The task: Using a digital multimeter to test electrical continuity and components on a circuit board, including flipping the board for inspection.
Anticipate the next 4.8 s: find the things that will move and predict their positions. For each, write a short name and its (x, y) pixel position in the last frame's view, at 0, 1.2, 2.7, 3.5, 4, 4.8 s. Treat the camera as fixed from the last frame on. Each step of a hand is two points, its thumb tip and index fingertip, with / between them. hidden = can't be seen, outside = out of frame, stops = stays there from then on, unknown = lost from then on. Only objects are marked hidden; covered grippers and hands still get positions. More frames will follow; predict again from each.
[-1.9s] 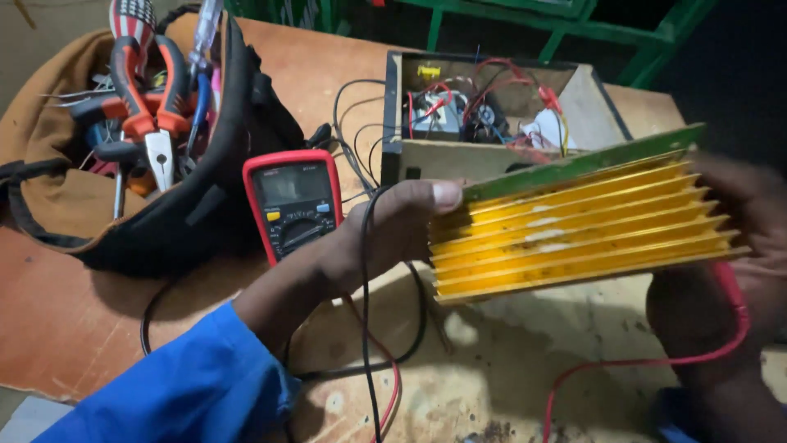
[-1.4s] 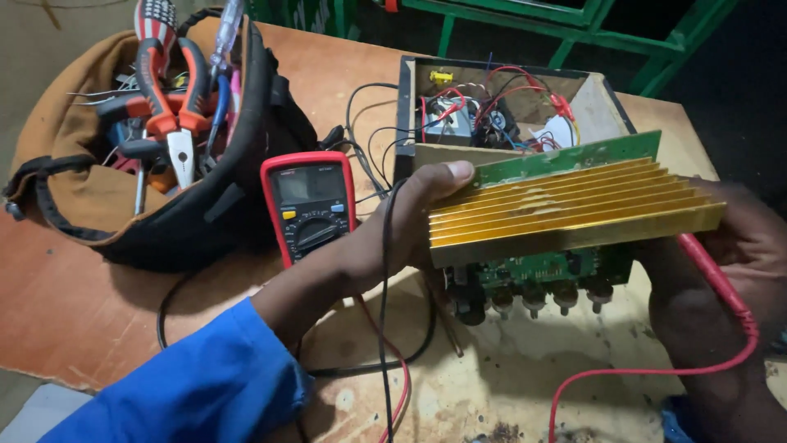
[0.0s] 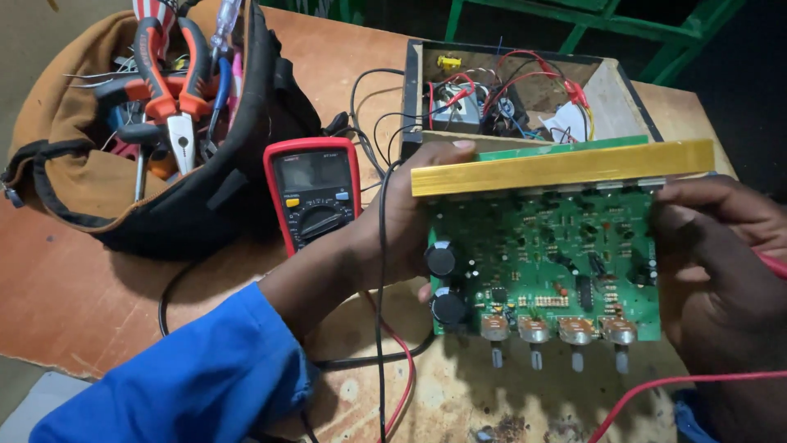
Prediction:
red multimeter probe with lead: (773, 265) (732, 256) (724, 276) (769, 319) (760, 377) (753, 381)
black multimeter probe with lead: (391, 170) (392, 169) (399, 181) (404, 185) stops
left hand: (465, 141)/(504, 183) (465, 143)/(528, 193) (471, 152)/(504, 199) (473, 159)/(494, 225) (474, 160)/(498, 213) (479, 162)/(495, 231)
right hand: (668, 216)/(664, 195) (630, 215)/(639, 188) (620, 218)/(650, 174) (650, 234)/(647, 183) (669, 242)/(659, 185) (657, 213)/(648, 159)

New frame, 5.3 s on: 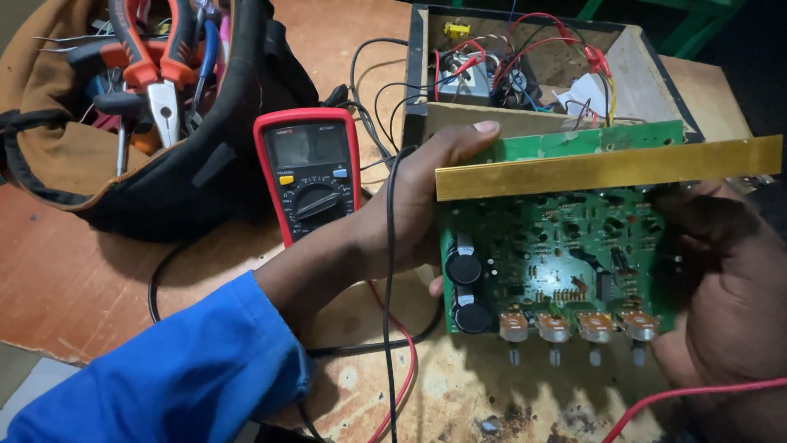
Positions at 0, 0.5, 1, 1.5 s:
left hand: (490, 121)/(518, 213) (489, 121)/(510, 206) (487, 122)/(522, 197) (491, 124)/(529, 206)
right hand: (676, 200)/(682, 209) (725, 188)/(672, 186) (726, 191)/(675, 189) (726, 191)/(674, 198)

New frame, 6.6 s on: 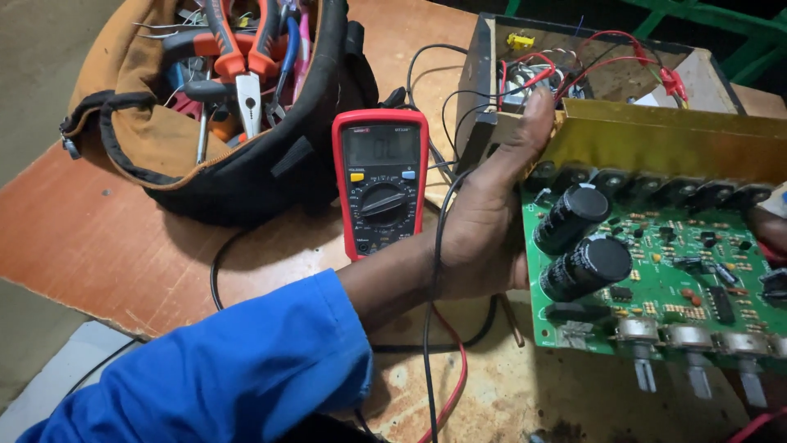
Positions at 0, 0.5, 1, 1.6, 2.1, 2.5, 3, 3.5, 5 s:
green circuit board with gold heatsink: (658, 240) (651, 244) (639, 240) (638, 244) (620, 243) (610, 240) (623, 233) (616, 225) (612, 230)
red multimeter probe with lead: hidden hidden (752, 255) (741, 256) (724, 256) (730, 259) outside (747, 258) (741, 260)
black multimeter probe with lead: (460, 180) (459, 179) (453, 178) (454, 184) (455, 175) (453, 176) (453, 172) (443, 171) (443, 169)
left hand: (541, 95)/(626, 158) (539, 93)/(627, 140) (527, 98)/(630, 143) (534, 104)/(621, 147) (533, 103)/(607, 142) (526, 109)/(572, 122) (526, 115)/(575, 130) (521, 135)/(551, 154) (522, 134)/(555, 151)

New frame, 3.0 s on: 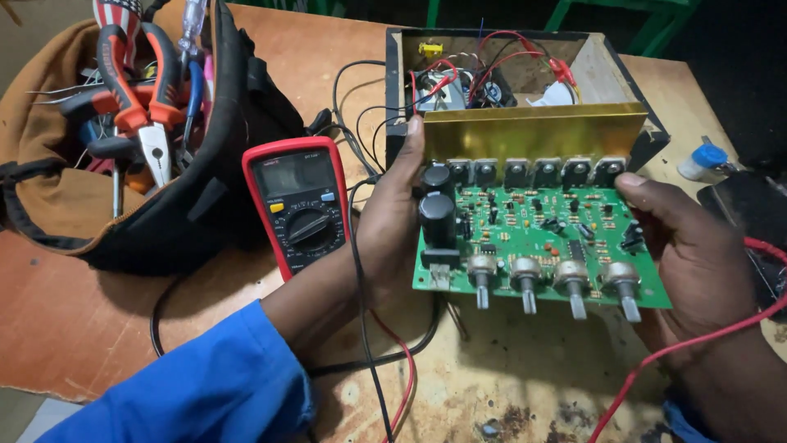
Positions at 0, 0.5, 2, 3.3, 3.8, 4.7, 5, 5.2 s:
red multimeter probe with lead: (756, 245) (643, 217) (639, 220) (637, 220) (636, 220) (632, 217) (625, 209) (620, 204)
left hand: (413, 119)/(476, 123) (426, 135)/(465, 148) (424, 135)/(468, 145) (425, 133)/(473, 148) (422, 134)/(465, 139) (425, 132)/(473, 145) (423, 126)/(472, 126) (423, 114)/(473, 126)
right hand: (625, 179)/(617, 178) (631, 172)/(599, 153) (623, 178)/(595, 166) (623, 178)/(602, 168) (622, 177)/(608, 171) (623, 178)/(615, 175) (620, 178)/(599, 173) (624, 175)/(606, 175)

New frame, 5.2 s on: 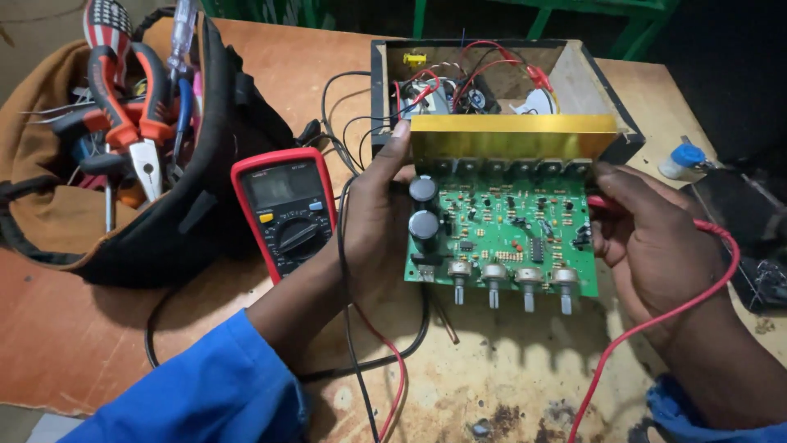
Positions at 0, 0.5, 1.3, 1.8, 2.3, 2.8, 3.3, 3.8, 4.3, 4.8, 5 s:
green circuit board with gold heatsink: (504, 207) (505, 201) (507, 199) (510, 194) (519, 192) (511, 189) (512, 192) (512, 196) (513, 203) (510, 210) (508, 210)
red multimeter probe with lead: (603, 203) (612, 195) (602, 181) (608, 177) (617, 172) (637, 199) (636, 201) (636, 202) (642, 208) (635, 208) (632, 209)
black multimeter probe with lead: (352, 181) (362, 182) (372, 193) (375, 196) (370, 201) (389, 189) (396, 192) (382, 194) stops
left hand: (406, 122)/(456, 132) (414, 130)/(469, 139) (430, 142)/(423, 204) (433, 145)/(425, 200) (428, 147)/(426, 200) (447, 161)/(478, 170) (454, 170)/(484, 169) (443, 159)/(461, 190) (434, 147)/(487, 166) (434, 150)/(483, 173) (439, 153)/(486, 169)
right hand: (605, 175)/(588, 175) (640, 147)/(584, 157) (622, 153)/(584, 160) (631, 157)/(594, 148) (638, 156)/(607, 154) (548, 222)/(580, 156) (546, 222)/(582, 153) (543, 230)/(571, 162) (540, 221)/(587, 181) (538, 219)/(575, 172) (537, 220)/(574, 172)

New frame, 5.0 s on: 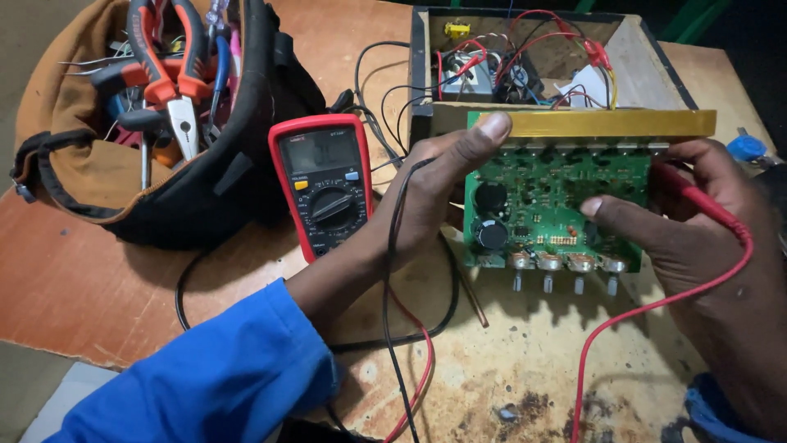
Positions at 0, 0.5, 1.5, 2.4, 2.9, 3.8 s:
green circuit board with gold heatsink: (559, 191) (554, 185) (569, 199) (569, 205) (572, 200) (581, 204)
red multimeter probe with lead: (698, 197) (691, 187) (694, 165) (731, 199) (734, 196) (699, 163)
black multimeter probe with lead: (422, 162) (422, 162) (396, 164) (424, 167) (418, 165) (400, 168)
left hand: (500, 122)/(538, 146) (495, 121)/(528, 142) (479, 110)/(516, 135) (505, 124)/(533, 171) (502, 120)/(528, 162) (488, 115)/(516, 144)
right hand: (587, 204)/(632, 155) (612, 198)/(639, 150) (657, 182)/(654, 133) (638, 200)/(648, 139) (627, 179)/(646, 128) (678, 183)/(648, 128)

